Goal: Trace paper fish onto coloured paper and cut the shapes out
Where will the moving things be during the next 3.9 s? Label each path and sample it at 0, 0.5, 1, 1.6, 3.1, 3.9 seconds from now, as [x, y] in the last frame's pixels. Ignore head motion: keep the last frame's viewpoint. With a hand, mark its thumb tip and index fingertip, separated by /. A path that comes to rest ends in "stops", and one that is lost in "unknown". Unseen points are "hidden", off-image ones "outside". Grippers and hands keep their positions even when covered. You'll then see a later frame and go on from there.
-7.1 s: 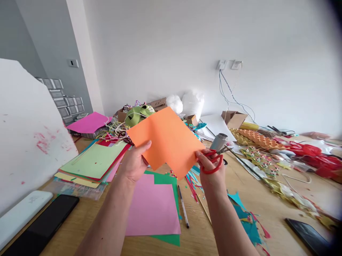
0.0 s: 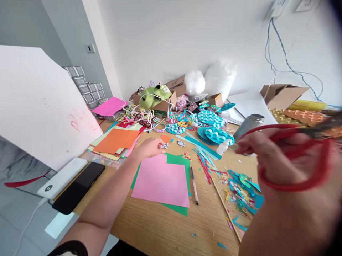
red-handled scissors: [297, 146] [159, 208] [160, 229] [160, 222] stops
clear pen with black tip: [194, 185] [194, 185] [194, 185] [194, 185] [186, 174] hidden
left hand: [163, 152]/[163, 147] [150, 155]/[153, 153] [146, 156]/[147, 154] [145, 158]/[145, 156] [147, 161]/[144, 162] [147, 159]/[143, 161]
right hand: [235, 136]/[235, 144] [158, 209]/[170, 198] [169, 227]/[172, 224] [164, 202]/[169, 180] [199, 180]/[195, 180] [164, 148]/[165, 146]

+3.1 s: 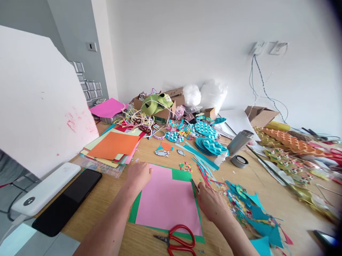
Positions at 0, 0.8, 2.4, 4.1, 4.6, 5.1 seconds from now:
clear pen with black tip: [196, 186] hidden [207, 199] stops
left hand: [150, 169]/[146, 171] [150, 168]/[145, 170] [159, 166]/[156, 174] [158, 171]/[156, 170] [157, 170]/[157, 167] [164, 186]/[164, 189]
right hand: [203, 191]/[198, 192] [165, 156]/[165, 154] unknown

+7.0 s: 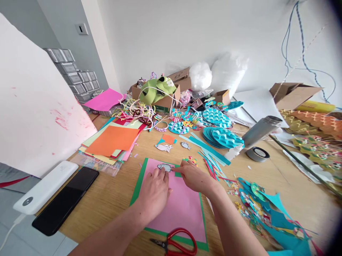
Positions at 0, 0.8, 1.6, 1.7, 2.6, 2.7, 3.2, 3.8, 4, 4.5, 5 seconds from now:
clear pen with black tip: [210, 204] [210, 204] [210, 204] [210, 204] [210, 204] [210, 204] [210, 204] [210, 205] [201, 182] [175, 146] [175, 149]
left hand: [170, 187]/[169, 174] [171, 188]/[168, 174] [170, 188]/[168, 175] [170, 188]/[168, 175] [170, 188]/[170, 175] [170, 188]/[170, 174] [170, 187]/[169, 175] [170, 186]/[170, 177] [170, 186]/[169, 171] [171, 185]/[167, 177] [174, 182]/[168, 174]
right hand: [184, 175]/[170, 169] [184, 174]/[171, 169] [186, 172]/[173, 167] [186, 172]/[173, 168] [187, 173]/[177, 173] [186, 173]/[177, 174] [189, 167]/[181, 167] [209, 189]/[203, 183] [204, 170]/[197, 160] [173, 146]/[169, 145] [169, 151]/[169, 153]

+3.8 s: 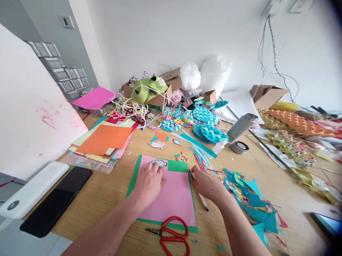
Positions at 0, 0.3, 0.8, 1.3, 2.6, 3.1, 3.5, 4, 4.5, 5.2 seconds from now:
clear pen with black tip: [199, 192] [192, 171] [168, 142] [168, 147] [162, 151] stops
right hand: [199, 180]/[193, 174] [194, 162]/[187, 154] [165, 141]/[162, 141] [162, 147]/[162, 149] [159, 152]/[158, 155] stops

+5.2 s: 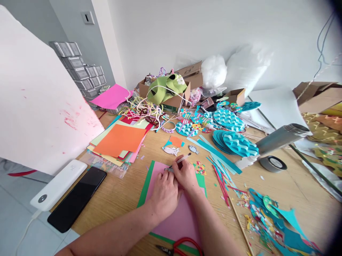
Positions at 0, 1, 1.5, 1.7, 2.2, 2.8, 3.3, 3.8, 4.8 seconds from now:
clear pen with black tip: [178, 161] [180, 161] [181, 161] [182, 161] [185, 160] [184, 159] [190, 163] stops
right hand: [175, 162]/[175, 164] [176, 161]/[176, 164] [178, 161]/[178, 164] [179, 161]/[178, 164] [181, 161]/[180, 163] [181, 161]/[181, 163] [183, 164]/[183, 166] stops

